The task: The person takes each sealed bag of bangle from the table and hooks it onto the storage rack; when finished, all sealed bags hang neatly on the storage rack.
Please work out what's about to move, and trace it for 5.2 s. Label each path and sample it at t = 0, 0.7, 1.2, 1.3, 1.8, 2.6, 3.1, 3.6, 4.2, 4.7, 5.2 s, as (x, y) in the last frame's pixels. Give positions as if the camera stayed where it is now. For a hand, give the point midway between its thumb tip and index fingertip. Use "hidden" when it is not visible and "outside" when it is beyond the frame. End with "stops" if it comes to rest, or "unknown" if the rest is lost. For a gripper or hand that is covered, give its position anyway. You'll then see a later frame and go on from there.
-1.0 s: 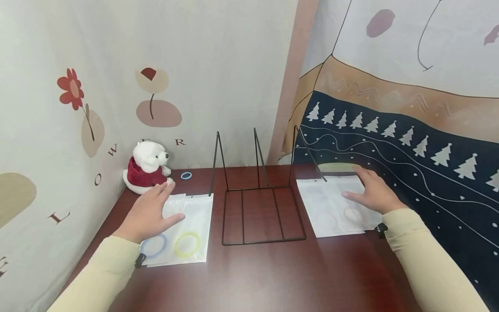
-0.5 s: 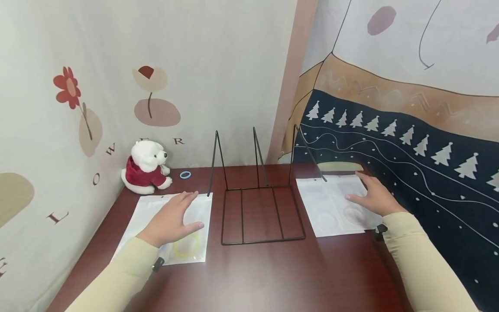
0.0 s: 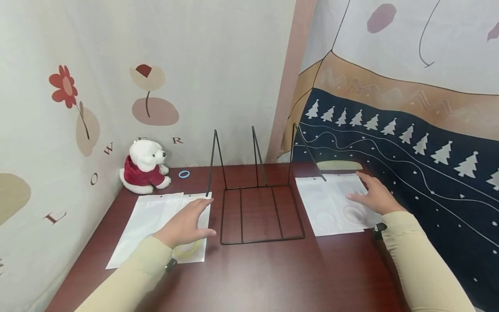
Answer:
left hand: (205, 216) (217, 219) (219, 220) (219, 220) (220, 226) stops

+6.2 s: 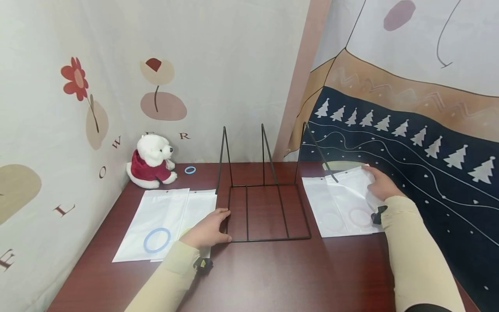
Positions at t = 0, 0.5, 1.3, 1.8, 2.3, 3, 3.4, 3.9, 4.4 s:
sealed bag with pink bangle: (359, 198) (357, 198) (357, 197) (359, 196) (358, 197) (354, 199) (348, 195) (342, 204) (335, 207)
right hand: (363, 176) (360, 177) (358, 170) (360, 169) (361, 165) (358, 168) (357, 170) (350, 177) (348, 179)

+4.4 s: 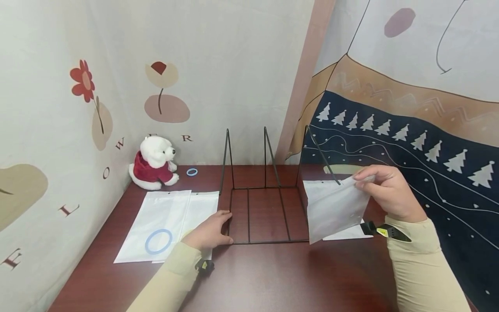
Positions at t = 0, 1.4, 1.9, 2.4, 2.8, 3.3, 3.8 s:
sealed bag with pink bangle: (337, 210) (331, 209) (324, 201) (320, 193) (317, 189) (315, 183) (313, 175)
right hand: (349, 181) (344, 179) (338, 172) (333, 165) (330, 161) (327, 156) (323, 148)

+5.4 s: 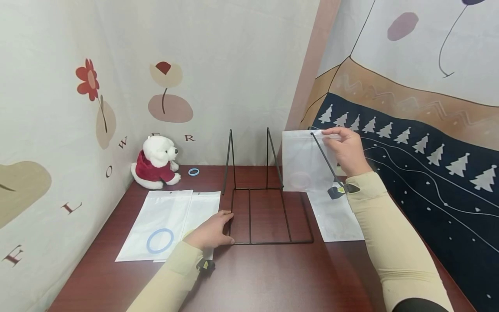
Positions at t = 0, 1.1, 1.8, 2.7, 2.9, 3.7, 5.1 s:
right hand: (318, 136) (332, 131) (338, 159) (335, 183) stops

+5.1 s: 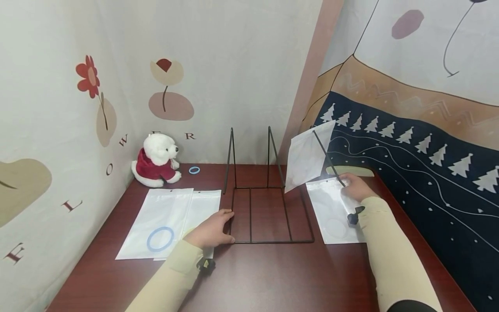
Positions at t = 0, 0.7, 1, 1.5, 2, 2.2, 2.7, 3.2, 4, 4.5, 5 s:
sealed bag with white bangle: (337, 210) (341, 210) (344, 210) (347, 210) (345, 209) (343, 209) (341, 210) (337, 209) (336, 216) stops
right hand: (336, 185) (340, 182) (343, 181) (347, 179) (349, 177) (349, 177) (348, 179) (348, 183) (353, 189) stops

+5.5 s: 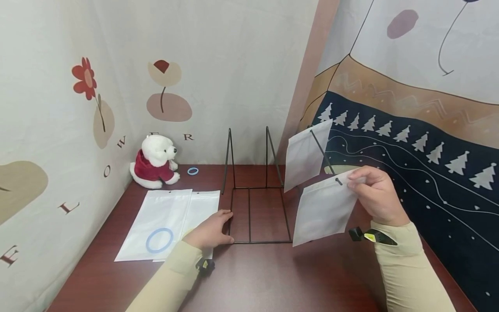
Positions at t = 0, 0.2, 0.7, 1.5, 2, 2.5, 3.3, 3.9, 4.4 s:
sealed bag with white bangle: (326, 209) (323, 205) (317, 194) (312, 180) (310, 172) (309, 167) (309, 161) stops
right hand: (342, 182) (340, 178) (333, 169) (325, 156) (322, 148) (319, 143) (319, 138) (341, 151) (311, 206)

